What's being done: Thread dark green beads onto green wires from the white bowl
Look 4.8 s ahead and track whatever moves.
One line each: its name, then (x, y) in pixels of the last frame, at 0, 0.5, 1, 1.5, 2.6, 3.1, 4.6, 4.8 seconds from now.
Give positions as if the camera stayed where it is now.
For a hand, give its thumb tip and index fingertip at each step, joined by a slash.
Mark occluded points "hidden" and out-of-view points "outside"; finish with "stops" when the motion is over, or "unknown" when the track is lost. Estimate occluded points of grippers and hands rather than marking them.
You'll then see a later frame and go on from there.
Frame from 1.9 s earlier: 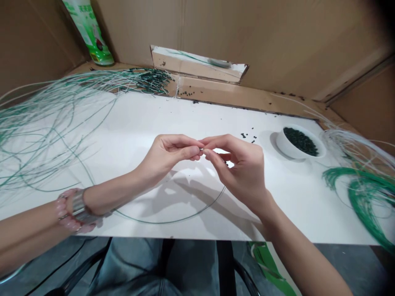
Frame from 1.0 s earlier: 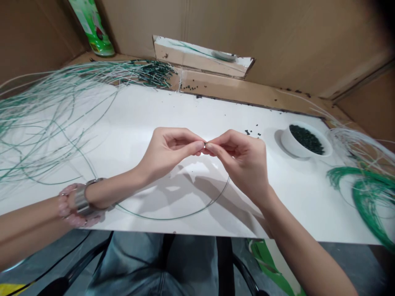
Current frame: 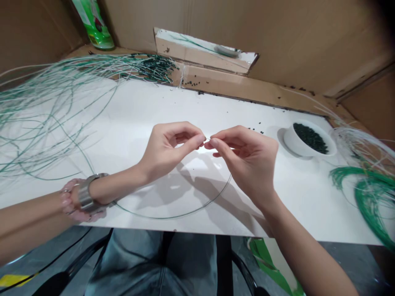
right hand: (209, 144)/(211, 145) (213, 141)/(211, 145) (212, 143)/(210, 147) (213, 143)/(210, 151) (208, 141)/(210, 147) (208, 141)/(210, 148) (214, 145)/(213, 135) (218, 146)/(214, 138)

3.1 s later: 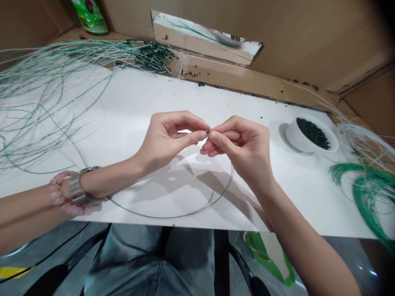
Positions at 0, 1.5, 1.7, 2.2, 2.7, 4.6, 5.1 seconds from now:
green wire strand: (164, 217) (161, 217) (162, 217) (163, 215) (159, 219) (166, 222) (193, 238)
left hand: (212, 135)/(207, 132) (208, 133)/(204, 138) (208, 133)/(204, 138) (206, 138)/(206, 141) (202, 133)/(199, 139) (225, 112)/(217, 118) (254, 125)/(254, 124)
right hand: (209, 133)/(211, 141) (215, 138)/(215, 127) (219, 139)/(216, 130) (216, 138)/(213, 129) (212, 141)/(212, 124) (226, 121)/(224, 130) (248, 111)/(235, 120)

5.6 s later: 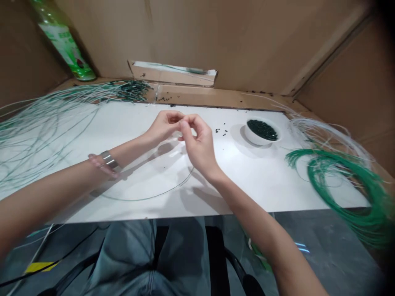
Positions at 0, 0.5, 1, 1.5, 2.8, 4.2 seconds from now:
green wire strand: (135, 200) (129, 207) (129, 205) stops
dark green bead: (196, 133) (160, 138) stops
left hand: (187, 126)/(183, 125) (162, 137)/(163, 137) (162, 139)/(161, 139) (162, 139)/(161, 141) (163, 142)/(164, 142) (162, 138)/(164, 139)
right hand: (180, 122)/(181, 127) (166, 140)/(166, 143) (166, 142)/(164, 145) (165, 143)/(164, 145) (166, 144)/(163, 147) (164, 140)/(164, 144)

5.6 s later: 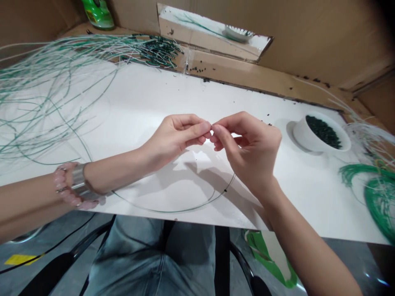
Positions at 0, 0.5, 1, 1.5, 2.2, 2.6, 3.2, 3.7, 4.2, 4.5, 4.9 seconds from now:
dark green bead: (225, 191) (224, 197) (221, 202) (220, 195) (216, 197) (216, 200) (214, 206) (212, 204) (211, 199) (211, 199) (214, 200)
dark green bead: hidden hidden hidden hidden (232, 178) (231, 179) (229, 187) (227, 184) (226, 180) stops
dark green bead: (211, 127) (212, 129) (212, 126) (211, 126) (210, 131) (210, 132) (209, 133) (208, 134) (209, 133) stops
left hand: (216, 125)/(209, 136) (215, 130)/(212, 134) (216, 129)/(211, 130) (213, 129)/(209, 131) (209, 131)/(208, 134) (210, 133)/(208, 134) (210, 135)/(207, 137) (211, 134)/(205, 137) (208, 133)/(207, 135) (209, 134)/(206, 135) (206, 131)/(207, 135)
right hand: (216, 128)/(215, 136) (216, 127)/(220, 138) (215, 122)/(219, 135) (223, 127)/(217, 129) (216, 131)/(224, 127) (219, 134)/(223, 132) (219, 134)/(220, 138) (220, 133)/(218, 102) (219, 136)/(243, 70) (217, 136)/(246, 69) (214, 132)/(249, 66)

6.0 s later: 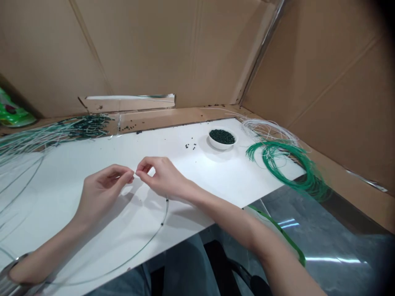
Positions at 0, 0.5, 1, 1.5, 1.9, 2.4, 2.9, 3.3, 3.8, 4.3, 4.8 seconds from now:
green wire strand: (102, 275) (136, 249) (154, 237) (138, 246) (87, 268) (87, 269) (90, 265) (90, 266) stops
dark green bead: (162, 224) (164, 215) (174, 209) (169, 212) (154, 218) (142, 230) stops
dark green bead: (167, 200) (171, 194) (176, 187) (177, 184) (167, 187) hidden hidden hidden hidden hidden hidden
dark green bead: hidden hidden hidden hidden (140, 155) (127, 174) (129, 176) (134, 175) (130, 174) stops
left hand: (133, 174)/(132, 178) (144, 140)/(145, 143) (193, 138)/(190, 138) (191, 136)/(187, 137) (140, 151)/(138, 152) (125, 174)/(128, 174) (130, 176)/(130, 177) (135, 177)/(133, 176) (130, 174)/(131, 176) (132, 177)/(131, 179) (132, 176)/(128, 174)
right hand: (137, 173)/(137, 176) (135, 166)/(138, 167) (140, 150)/(146, 152) (148, 146)/(150, 150) (141, 157)/(143, 161) (135, 176)/(133, 178) (137, 177)/(133, 180) (139, 173)/(132, 180) (136, 175)/(130, 180) (136, 173)/(134, 179) (134, 174)/(135, 177)

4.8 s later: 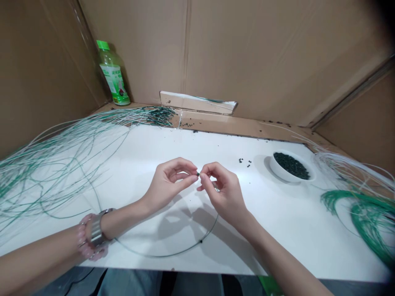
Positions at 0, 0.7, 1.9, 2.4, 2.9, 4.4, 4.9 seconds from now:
green wire strand: (156, 257) (156, 259) (156, 255) (158, 256) (151, 255) (149, 250) (156, 254)
dark green bead: (201, 241) (200, 243) (200, 241) (201, 243) (202, 240) (205, 231) (210, 228)
dark green bead: hidden (217, 214) (212, 230) (212, 232) (213, 229) (215, 221) (217, 218)
dark green bead: (198, 174) (198, 175) (197, 173) (197, 175) hidden (221, 204) hidden
left hand: (199, 178)/(196, 174) (198, 177)/(197, 177) (197, 177)/(196, 177) (197, 176)/(198, 179) (192, 171)/(192, 174) (198, 172)/(195, 171) (211, 148)/(208, 148)
right hand: (201, 177)/(201, 180) (198, 176)/(199, 180) (205, 176)/(199, 181) (200, 177)/(201, 178) (204, 178)/(198, 171) (199, 168)/(200, 172) (215, 157)/(215, 162)

